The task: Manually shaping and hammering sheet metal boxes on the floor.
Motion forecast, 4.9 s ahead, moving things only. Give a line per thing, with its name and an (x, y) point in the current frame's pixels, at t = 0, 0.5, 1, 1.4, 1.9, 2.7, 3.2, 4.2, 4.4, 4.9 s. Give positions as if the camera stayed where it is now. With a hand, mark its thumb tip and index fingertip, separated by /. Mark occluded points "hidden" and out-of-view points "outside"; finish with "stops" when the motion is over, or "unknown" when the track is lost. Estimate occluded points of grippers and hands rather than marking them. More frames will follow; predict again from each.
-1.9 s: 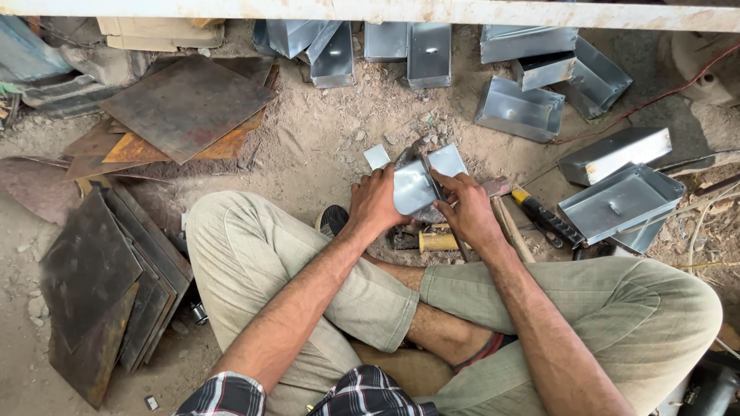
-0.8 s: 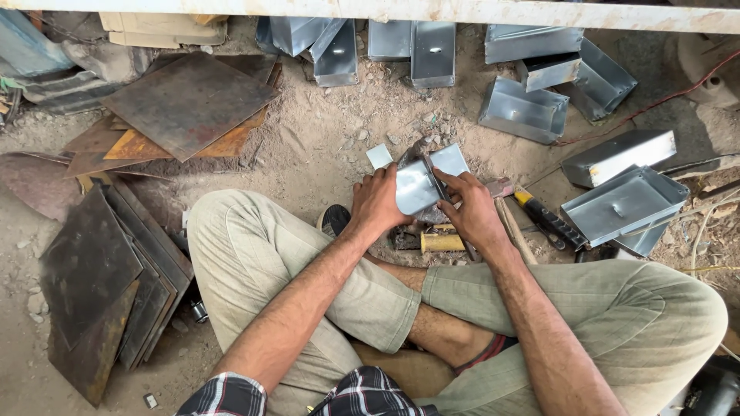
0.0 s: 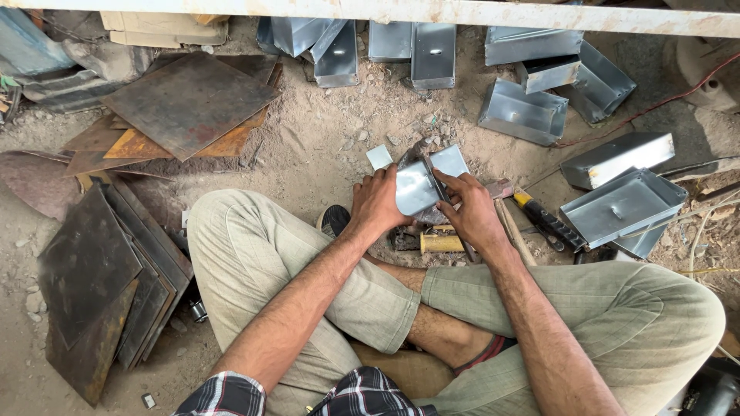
left hand: (414, 227)/(391, 165) (415, 227)/(390, 162) (417, 228)/(389, 161) (411, 226)/(390, 165) (411, 226)/(391, 166) (411, 228)/(392, 168) (411, 228)/(393, 168) (415, 226)/(393, 163) (425, 221)/(385, 147) (420, 222)/(395, 167)
right hand: (439, 207)/(436, 172) (435, 206)/(439, 166) (443, 194)/(457, 156) (435, 215)/(452, 160) stops

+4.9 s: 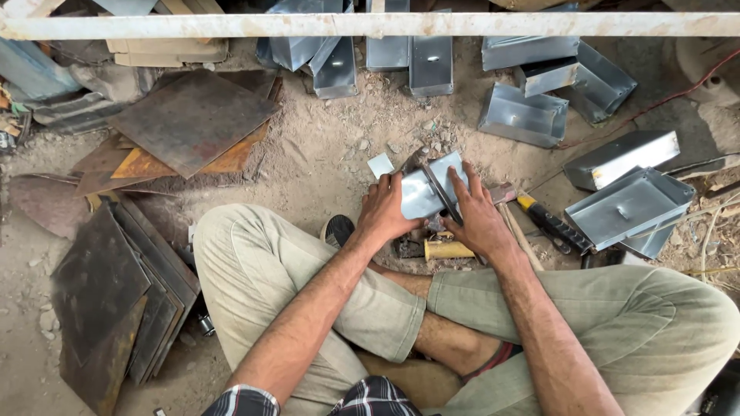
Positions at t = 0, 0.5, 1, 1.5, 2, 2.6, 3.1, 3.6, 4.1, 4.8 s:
left hand: (423, 229)/(397, 176) (424, 228)/(397, 176) (424, 229)/(397, 176) (424, 228)/(397, 175) (425, 228)/(398, 176) (425, 228)/(399, 175) (426, 228)/(399, 175) (423, 295)/(436, 188) (419, 286)/(440, 187) (416, 294)/(442, 194)

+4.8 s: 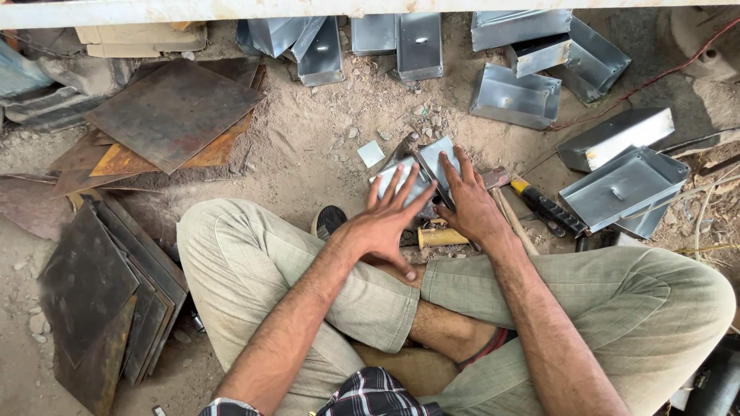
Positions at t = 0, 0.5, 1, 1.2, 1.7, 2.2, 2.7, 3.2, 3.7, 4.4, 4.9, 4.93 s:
left hand: (407, 284)/(430, 182) (416, 251)/(432, 159) (410, 209)/(390, 134) (412, 216)/(375, 147) (407, 196)/(376, 140) (405, 196)/(369, 142) (394, 191)/(380, 165) (394, 190)/(381, 163) (408, 181)/(386, 150) (396, 222)/(378, 160) stops
right hand: (436, 213)/(445, 153) (436, 214)/(444, 151) (433, 211)/(447, 152) (430, 207)/(475, 148) (431, 217)/(487, 157) (438, 211)/(491, 167) (438, 199)/(455, 194) (435, 200)/(454, 197) (439, 204)/(447, 205) (443, 213)/(454, 217) (441, 210)/(452, 215) (441, 208)/(450, 213)

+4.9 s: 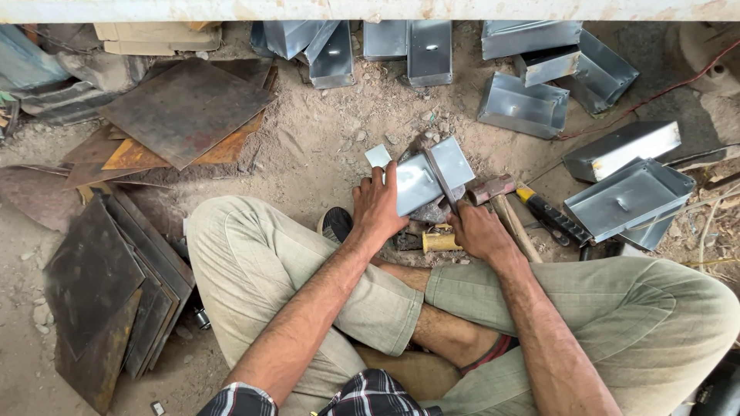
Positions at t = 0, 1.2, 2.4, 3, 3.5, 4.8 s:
metal-handled ball-peen hammer: (444, 185) (493, 137) (489, 136) (486, 140) (477, 140) (482, 142)
left hand: (406, 224)/(391, 162) (407, 226)/(391, 163) (403, 226)/(386, 166) (404, 226)/(384, 166) (407, 224)/(386, 166) (375, 159)/(366, 153)
right hand: (450, 212)/(459, 218) (474, 181)/(471, 186) (487, 173)/(482, 188) (484, 172)/(478, 185) (477, 172)/(473, 185) (485, 174)/(483, 179)

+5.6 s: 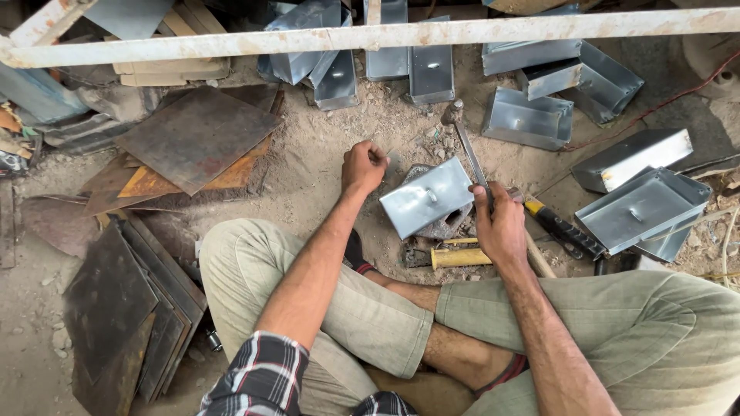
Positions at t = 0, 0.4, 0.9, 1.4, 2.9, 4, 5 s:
metal-handled ball-peen hammer: (472, 158) (464, 170) (450, 181) (449, 173) (449, 178) (451, 177) (467, 175)
left hand: (388, 161)/(383, 156) (398, 171)/(395, 166) (401, 172)/(394, 163) (398, 171)/(384, 150) (402, 168)/(386, 148) (403, 164)/(387, 145) (404, 171)/(402, 165)
right hand: (476, 186)/(476, 190) (473, 194)/(474, 199) (465, 205)/(471, 215) (463, 205)/(472, 214) (459, 216)/(467, 222) (460, 213)/(468, 222) (469, 212)/(474, 224)

